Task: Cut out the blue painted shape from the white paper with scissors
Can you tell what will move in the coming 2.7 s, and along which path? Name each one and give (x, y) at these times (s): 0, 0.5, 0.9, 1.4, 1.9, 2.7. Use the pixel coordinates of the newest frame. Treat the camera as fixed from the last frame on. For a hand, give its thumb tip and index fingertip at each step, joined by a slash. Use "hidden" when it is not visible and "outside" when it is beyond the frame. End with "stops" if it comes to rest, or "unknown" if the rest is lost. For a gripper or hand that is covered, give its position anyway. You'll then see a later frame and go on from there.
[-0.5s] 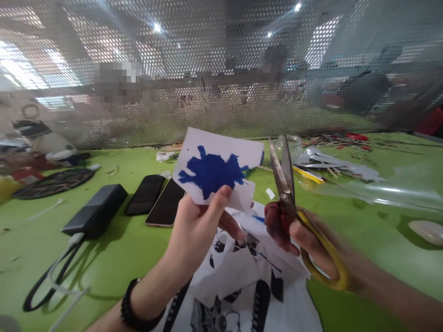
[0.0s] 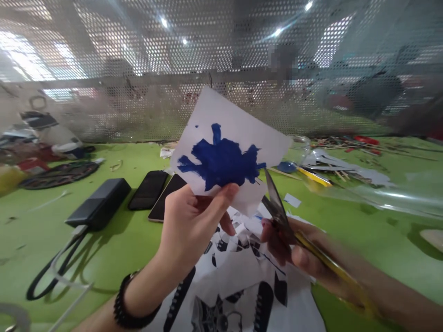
white paper with blue painted shape: (226, 154) (235, 157) (234, 158) (235, 155) (236, 153) (234, 161)
left hand: (235, 185)/(229, 224) (239, 194)/(233, 229) (239, 193)/(235, 235) (236, 194)/(231, 222) (234, 197)/(230, 229) (241, 193)/(238, 240)
right hand: (287, 246)/(261, 229) (283, 245)/(260, 243) (287, 246)/(262, 246) (289, 249)/(266, 249) (287, 250)/(267, 250) (286, 246)/(271, 251)

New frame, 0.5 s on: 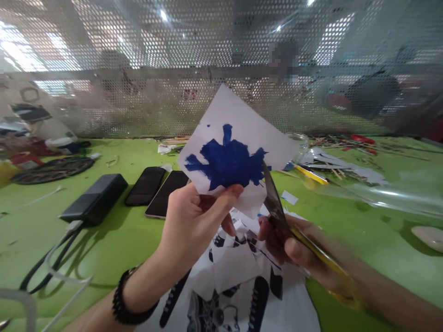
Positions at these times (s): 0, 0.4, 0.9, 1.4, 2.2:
left hand: (237, 190)/(231, 224) (237, 189)/(232, 230) (233, 190)/(229, 218) (231, 193)/(228, 224) (239, 189)/(235, 235)
right hand: (279, 241)/(256, 239) (283, 242)/(258, 242) (286, 244)/(262, 244) (284, 245)/(263, 246) (282, 242)/(268, 246)

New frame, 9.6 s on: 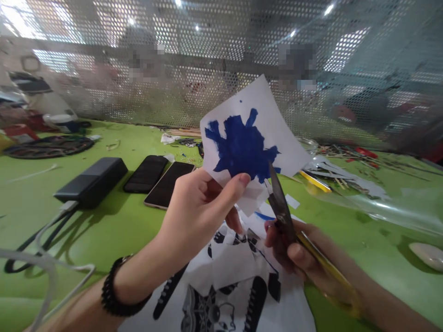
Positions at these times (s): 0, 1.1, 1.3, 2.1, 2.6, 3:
white paper with blue painted shape: (250, 143) (249, 142) (250, 140) (250, 140) (251, 138) (256, 136)

